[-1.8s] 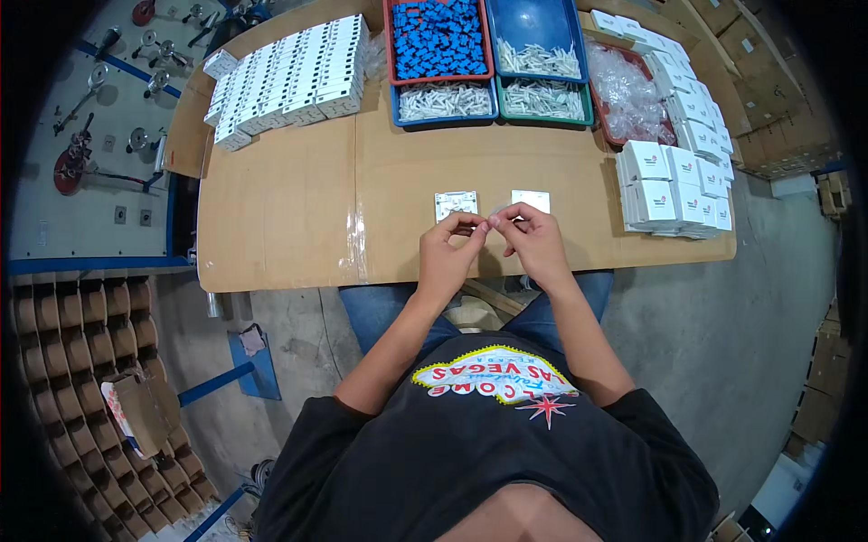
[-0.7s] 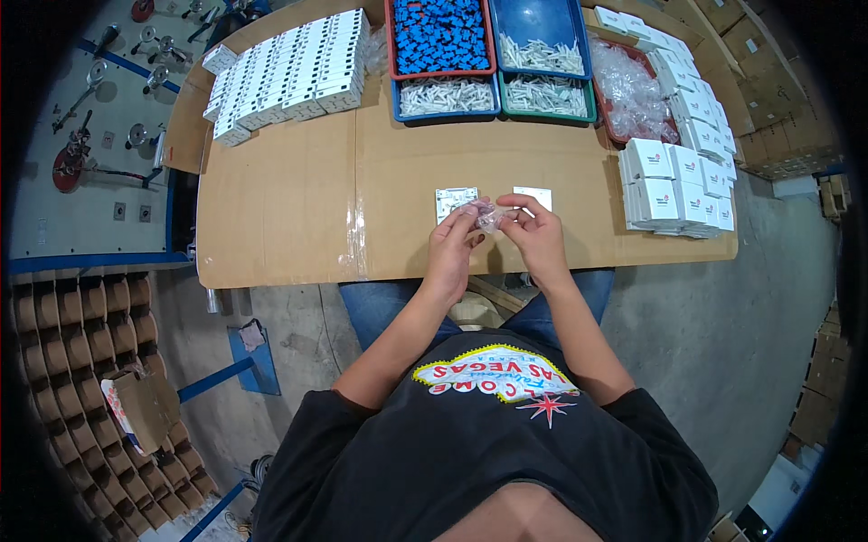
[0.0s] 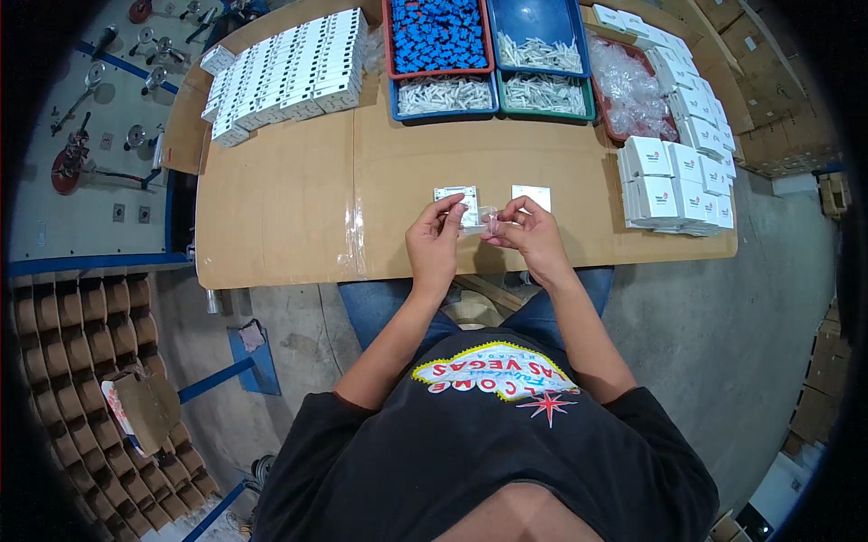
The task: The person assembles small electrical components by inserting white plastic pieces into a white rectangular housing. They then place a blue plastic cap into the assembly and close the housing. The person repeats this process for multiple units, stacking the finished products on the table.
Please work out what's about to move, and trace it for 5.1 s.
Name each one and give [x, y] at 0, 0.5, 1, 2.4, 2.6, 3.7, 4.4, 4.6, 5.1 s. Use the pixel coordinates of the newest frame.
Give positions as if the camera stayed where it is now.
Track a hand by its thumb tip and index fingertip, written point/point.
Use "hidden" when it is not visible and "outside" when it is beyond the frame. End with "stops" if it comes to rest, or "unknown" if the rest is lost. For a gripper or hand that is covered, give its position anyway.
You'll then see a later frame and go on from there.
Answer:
small clear plastic bag: [480, 222] [479, 220] [481, 223] [475, 232] [478, 230] [479, 237] [466, 227] [467, 221] [426, 221]
left hand: [460, 206]/[461, 197] [464, 212]/[459, 202] [467, 214]/[463, 205] [484, 246]/[482, 220] [485, 246]/[485, 218] [486, 253]/[489, 224] [478, 241]/[468, 207] [475, 235]/[468, 207] [434, 223]/[422, 208]
right hand: [495, 223]/[495, 211] [497, 222]/[490, 217] [499, 227]/[489, 225] [492, 233]/[485, 233] [490, 234]/[482, 234] [487, 227]/[475, 228] [531, 205]/[504, 206] [518, 210]/[503, 215] [541, 153]/[540, 142]

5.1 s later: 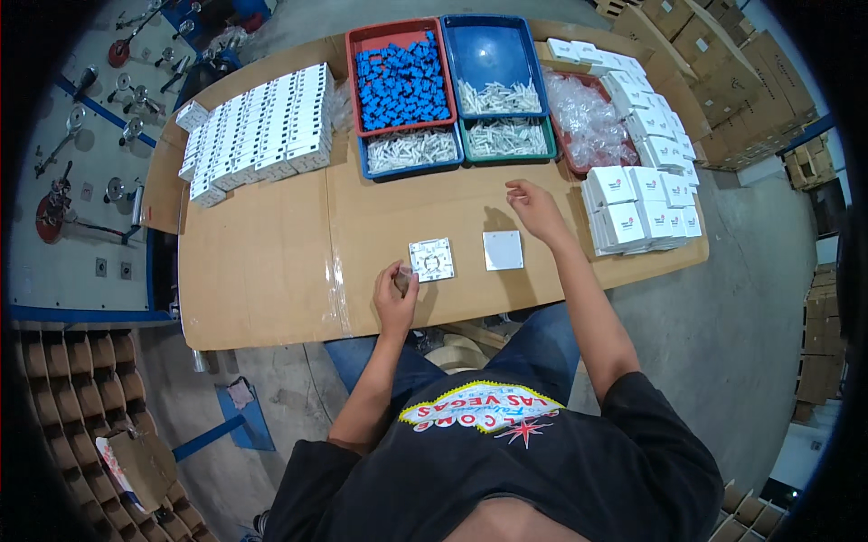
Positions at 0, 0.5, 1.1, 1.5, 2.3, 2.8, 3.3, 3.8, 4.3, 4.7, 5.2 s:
small white plastic piece: hidden hidden [520, 101] [489, 171] [428, 267] hidden hidden hidden hidden hidden hidden
small white plastic piece: hidden hidden hidden hidden hidden hidden hidden [454, 215] [429, 266] hidden hidden
left hand: [412, 276]/[399, 262] [421, 280]/[405, 269] [424, 283]/[408, 271] [425, 281]/[408, 267] [427, 281]/[412, 263] [425, 280]/[409, 269] [427, 281]/[409, 268] stops
right hand: [509, 198]/[507, 186] [514, 112]/[513, 105] [517, 104]/[520, 103] [494, 172]/[492, 168] [431, 267]/[427, 264] [452, 184]/[453, 180] [442, 146]/[445, 144] [449, 217]/[449, 215] [425, 271]/[425, 269] [422, 266]/[425, 270] [413, 272]/[422, 280]

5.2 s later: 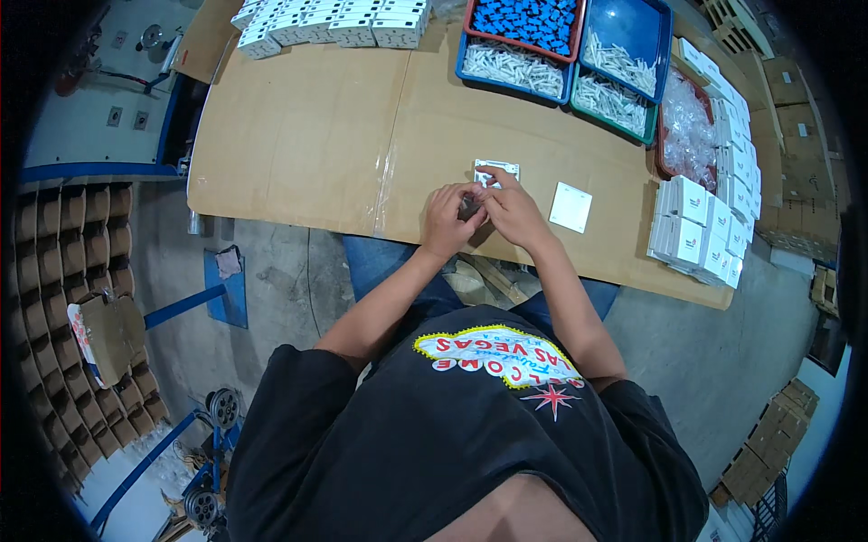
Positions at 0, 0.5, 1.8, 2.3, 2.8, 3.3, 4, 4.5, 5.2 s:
small white plastic piece: hidden hidden hidden [623, 109] [512, 187] hidden hidden hidden hidden
right hand: [476, 192]/[478, 202] [472, 194]/[470, 199] [609, 119]/[604, 119] [620, 109]/[619, 104] [509, 189]/[509, 179] [488, 196]/[489, 190] [484, 188]/[477, 192] [476, 194]/[472, 195] [621, 76]/[622, 74]

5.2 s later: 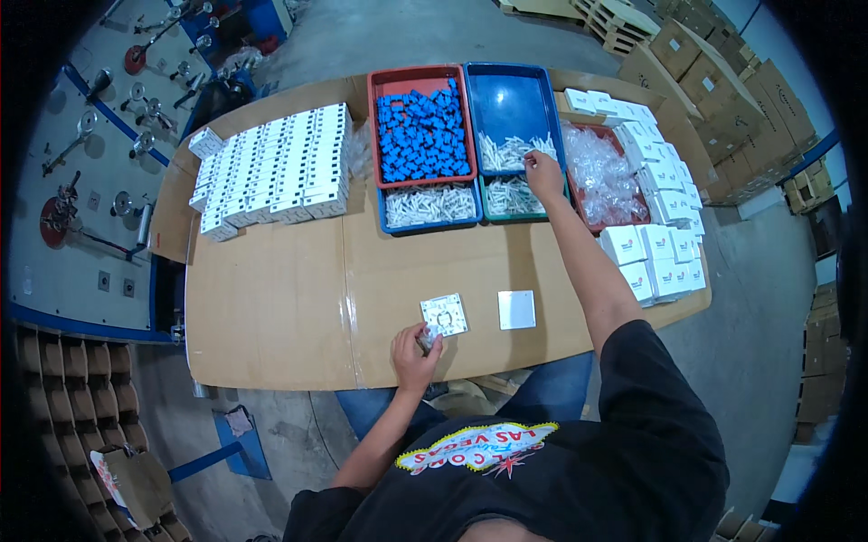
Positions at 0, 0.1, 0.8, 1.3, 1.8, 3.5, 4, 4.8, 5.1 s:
small clear plastic bag: [429, 337] [428, 337] [428, 339] [427, 336] [432, 333] [419, 325] [459, 337] [468, 343] [467, 351]
thin white plastic stick: hidden hidden hidden hidden hidden [477, 238] [488, 290] hidden hidden
left hand: [439, 338]/[424, 327] [438, 337]/[424, 327] [440, 339]/[424, 329] [439, 335]/[423, 323] [442, 335]/[428, 321] [411, 320]/[421, 312] [435, 321]/[476, 311] [443, 327]/[477, 325] [445, 327]/[478, 329]
right hand: [525, 161]/[526, 158] [522, 155]/[522, 152] [520, 153]/[524, 152] [523, 202]/[524, 201] [437, 322]/[439, 317] [474, 235]/[471, 228] [501, 279]/[496, 264] [477, 328]/[474, 319] [483, 344]/[479, 335]

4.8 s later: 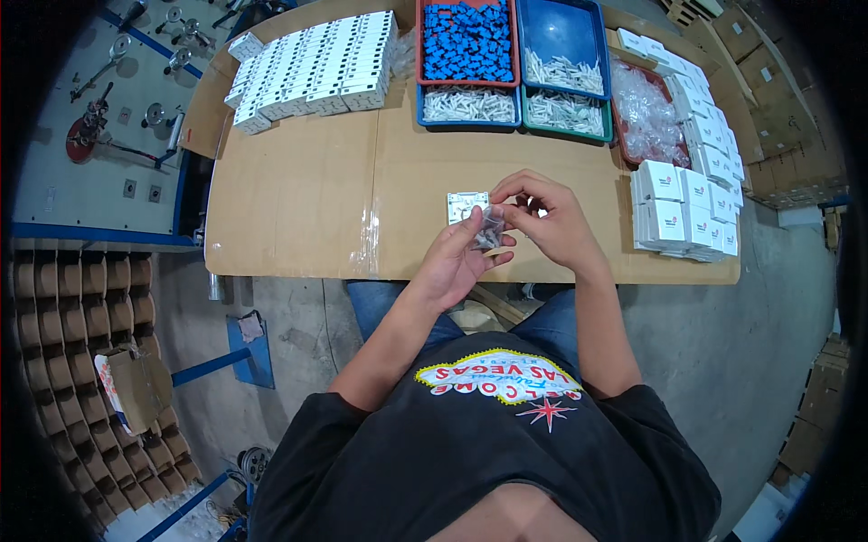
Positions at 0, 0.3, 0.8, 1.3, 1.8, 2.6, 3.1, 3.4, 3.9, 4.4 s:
left hand: [466, 206]/[502, 213] [468, 207]/[502, 219] [485, 219]/[489, 214] [475, 211]/[476, 209] [476, 215]/[476, 210] [483, 218]/[483, 213] stops
right hand: [501, 210]/[499, 202] [505, 228]/[502, 219] [511, 220]/[508, 213] [502, 217]/[501, 202] [495, 220]/[496, 212] [495, 219]/[498, 216] [492, 222]/[495, 214] [489, 223]/[490, 215] stops

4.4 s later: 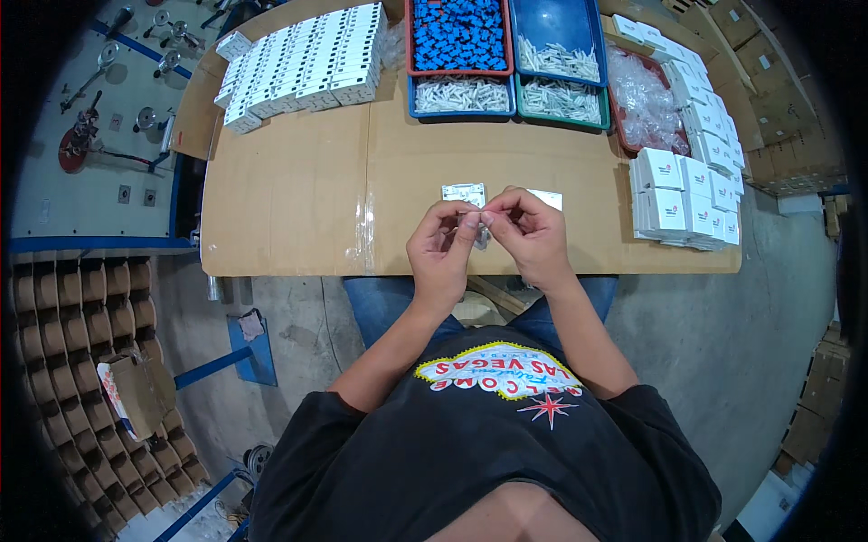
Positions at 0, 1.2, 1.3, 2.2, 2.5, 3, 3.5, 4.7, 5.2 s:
small clear plastic bag: [481, 228] [473, 229] [472, 220] [466, 209] [467, 213] [467, 214] [466, 217] [467, 220] [467, 211]
left hand: [473, 217]/[472, 208] [469, 237]/[467, 218] [467, 230]/[465, 213] [458, 214]/[461, 205] [464, 219]/[462, 211] [467, 216]/[461, 209] [465, 223]/[462, 211] [463, 238]/[461, 218] [466, 237]/[451, 197]

